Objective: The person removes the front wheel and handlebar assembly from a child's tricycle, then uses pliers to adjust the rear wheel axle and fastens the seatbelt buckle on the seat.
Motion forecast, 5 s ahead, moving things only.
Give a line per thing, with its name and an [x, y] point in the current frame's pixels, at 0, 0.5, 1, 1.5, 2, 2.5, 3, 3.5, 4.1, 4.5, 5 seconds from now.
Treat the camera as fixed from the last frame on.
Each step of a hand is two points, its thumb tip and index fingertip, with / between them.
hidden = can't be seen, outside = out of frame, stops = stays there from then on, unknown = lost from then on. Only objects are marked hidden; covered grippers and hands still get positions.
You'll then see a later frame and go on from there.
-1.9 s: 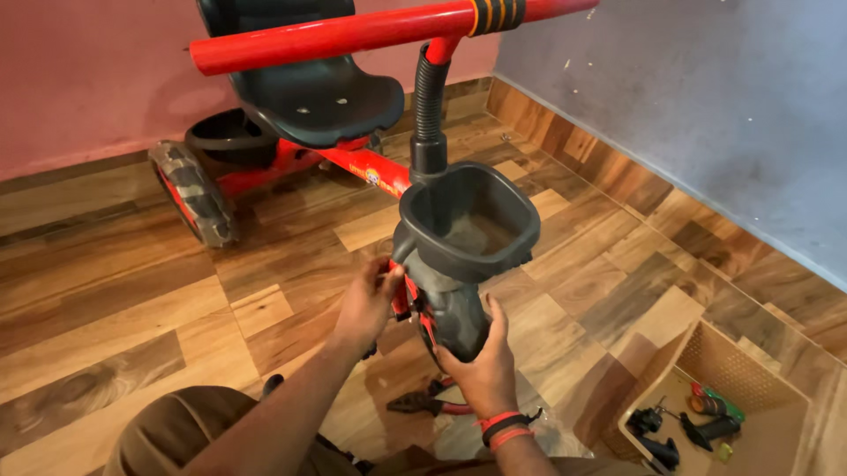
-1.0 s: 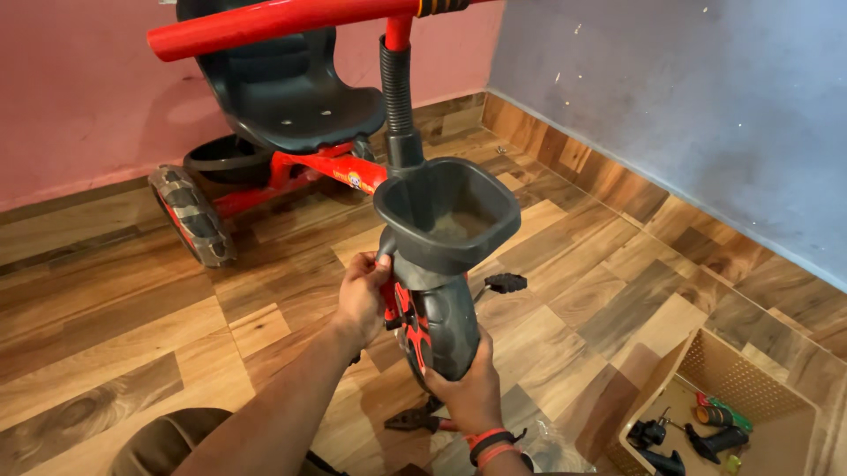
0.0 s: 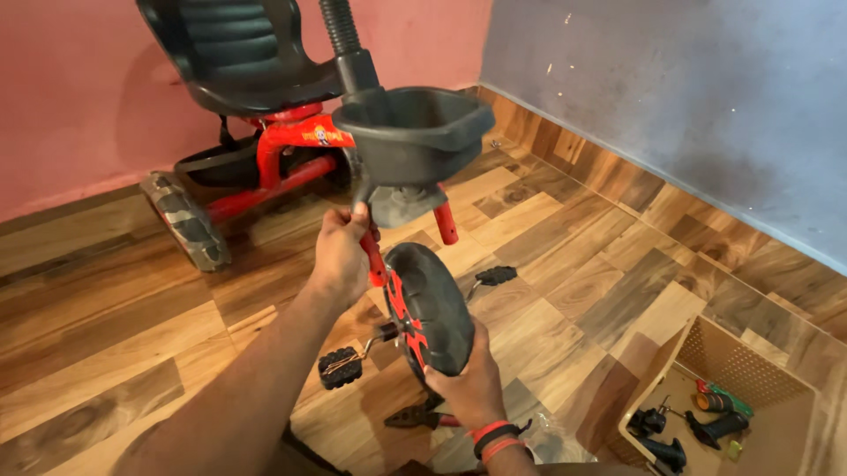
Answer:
red and black child's tricycle: [291, 122] [274, 122] [310, 163] [318, 187] [325, 221] [344, 222] [319, 240] [342, 241] [409, 239] [395, 233] [395, 233]
black and red wheel with pedals: [427, 315] [445, 327] [498, 319] [529, 318] [545, 305] [570, 307] [606, 304] [611, 266] [625, 247] [624, 249] [625, 260]
left hand: [361, 202]/[361, 211] [339, 215]/[340, 224] [370, 264]/[369, 268] [372, 292]/[367, 290] [367, 326]/[358, 318] [364, 314]/[362, 308] [321, 329]/[328, 316] [375, 326]/[363, 305] [500, 399]/[494, 366] [506, 401]/[499, 363] [528, 391]/[517, 345]
right hand: [427, 367]/[466, 313] [445, 371]/[486, 327] [485, 361]/[536, 325] [493, 349]/[550, 327] [492, 348]/[554, 319] [513, 345]/[577, 325] [540, 325]/[609, 325] [560, 270]/[628, 247] [585, 273]/[642, 228] [623, 253]/[662, 227] [612, 246]/[667, 254]

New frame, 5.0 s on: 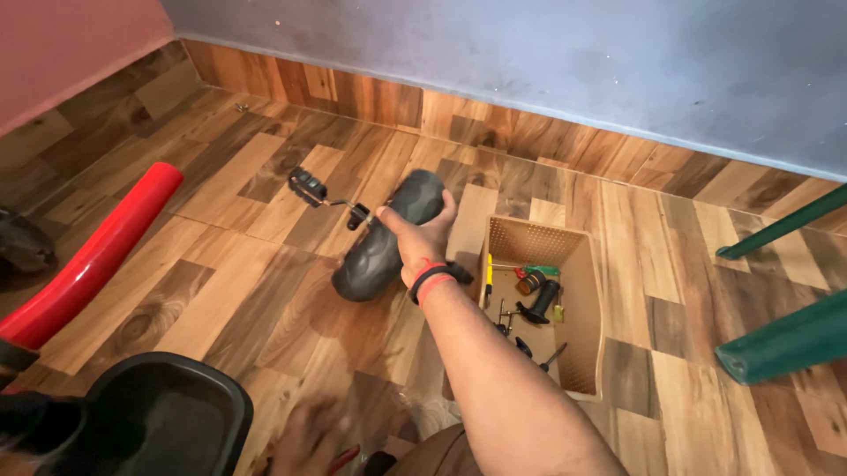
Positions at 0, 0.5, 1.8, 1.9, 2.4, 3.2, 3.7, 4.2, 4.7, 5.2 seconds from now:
red and black child's tricycle: [40, 364] [40, 364] [40, 364] [47, 344] outside outside outside outside outside outside
black and red wheel with pedals: [386, 235] [384, 203] [376, 208] stops
left hand: [366, 410]/[335, 366] [394, 257]/[362, 211] outside/[228, 469] outside/[225, 467] outside outside outside/[116, 457] outside/[127, 466] outside/[137, 460] outside
right hand: [381, 210]/[442, 188] [387, 217]/[420, 189] [295, 457]/[296, 411] outside/[289, 429] outside/[248, 467] outside outside outside outside outside

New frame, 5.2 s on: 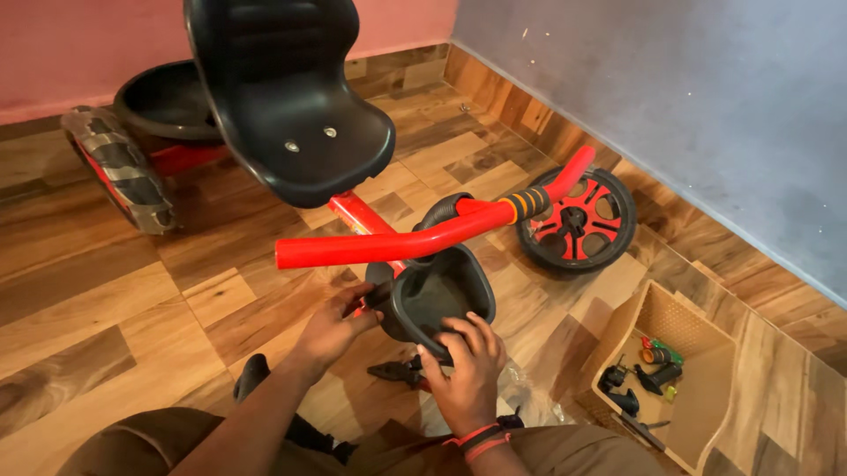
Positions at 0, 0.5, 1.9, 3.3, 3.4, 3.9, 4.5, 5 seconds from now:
red and black child's tricycle: [337, 196] [337, 195] [386, 184] [367, 173] [367, 173] [370, 174] [374, 177] [379, 196]
left hand: [378, 316]/[370, 286] [384, 326]/[375, 292] [385, 320]/[378, 293] [374, 292]/[370, 271] [371, 290]/[368, 269] [367, 274]/[365, 250] [345, 250]/[342, 233] [332, 242]/[330, 226]
right hand: [424, 351]/[437, 342] [417, 347]/[429, 328] [560, 261]/[541, 245] [623, 225]/[547, 206] [566, 218]/[528, 209] [420, 237]/[430, 195] [425, 225]/[424, 199] [440, 240]/[440, 211]

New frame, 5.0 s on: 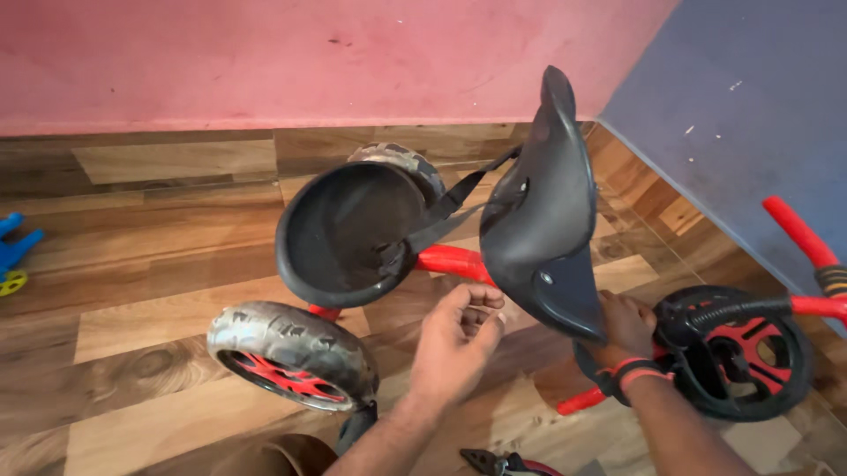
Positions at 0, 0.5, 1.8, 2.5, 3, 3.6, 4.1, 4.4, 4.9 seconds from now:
red and black child's tricycle: [529, 271] [533, 281] [541, 248] [531, 235] [559, 227] [568, 234] [568, 241] [570, 239] [576, 242]
pliers with red and black handles: [510, 465] [510, 465] [510, 465] [510, 465] [510, 465] outside outside outside [520, 471]
left hand: [497, 320]/[497, 302] [414, 374]/[399, 317] [432, 332]/[424, 310] [444, 346]/[444, 313] [427, 432]/[415, 364] [455, 402]/[434, 350] [454, 415]/[440, 364] [460, 409]/[450, 365] [459, 410]/[450, 363]
right hand: [577, 332]/[583, 301] [563, 321]/[576, 296] [394, 391]/[409, 335] [457, 381]/[447, 332] [533, 376]/[545, 335] outside outside outside outside

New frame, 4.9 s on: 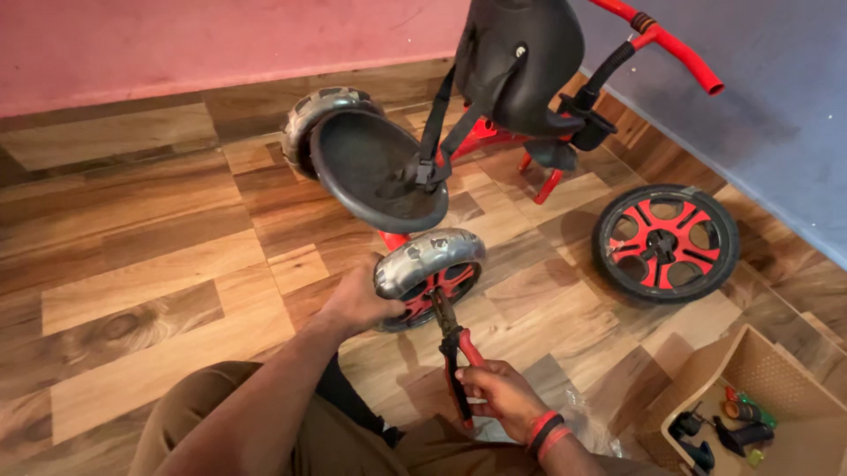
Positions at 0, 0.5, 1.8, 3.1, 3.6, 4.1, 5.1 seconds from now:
red and black child's tricycle: [479, 135] [480, 135] [480, 135] [481, 137] [483, 134] [477, 136] [472, 159]
right hand: [460, 373]/[460, 381] [459, 370]/[461, 379] [455, 367]/[477, 386] [450, 364]/[449, 379] [451, 365]/[438, 369] [453, 365]/[449, 371] [451, 367]/[457, 383]

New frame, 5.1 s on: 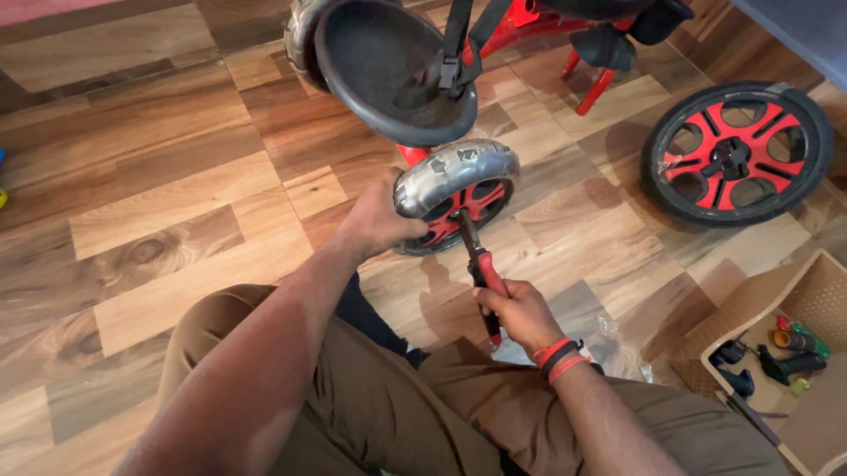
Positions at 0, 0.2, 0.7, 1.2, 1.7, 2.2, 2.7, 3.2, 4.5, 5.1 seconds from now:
red and black child's tricycle: [510, 46] [512, 37] [521, 25] [489, 237] [489, 237] [489, 237] [489, 237] [489, 237] [508, 26] [501, 34]
pliers with red and black handles: [482, 271] [481, 271] [446, 320] [480, 284] [472, 450] [484, 452] outside [622, 393] [481, 271] [474, 265]
left hand: [422, 228]/[412, 186] [424, 227]/[413, 189] [425, 225]/[388, 171] [426, 292]/[397, 249] outside/[460, 422] outside/[463, 387] outside/[357, 430] [348, 289]/[340, 242] [413, 239]/[393, 177] [413, 238]/[394, 175]
right hand: [476, 292]/[482, 307] [477, 292]/[482, 308] [457, 359]/[462, 353] [476, 316]/[471, 312] outside outside outside [587, 430]/[575, 428] [484, 284]/[477, 293] [485, 278]/[487, 292]

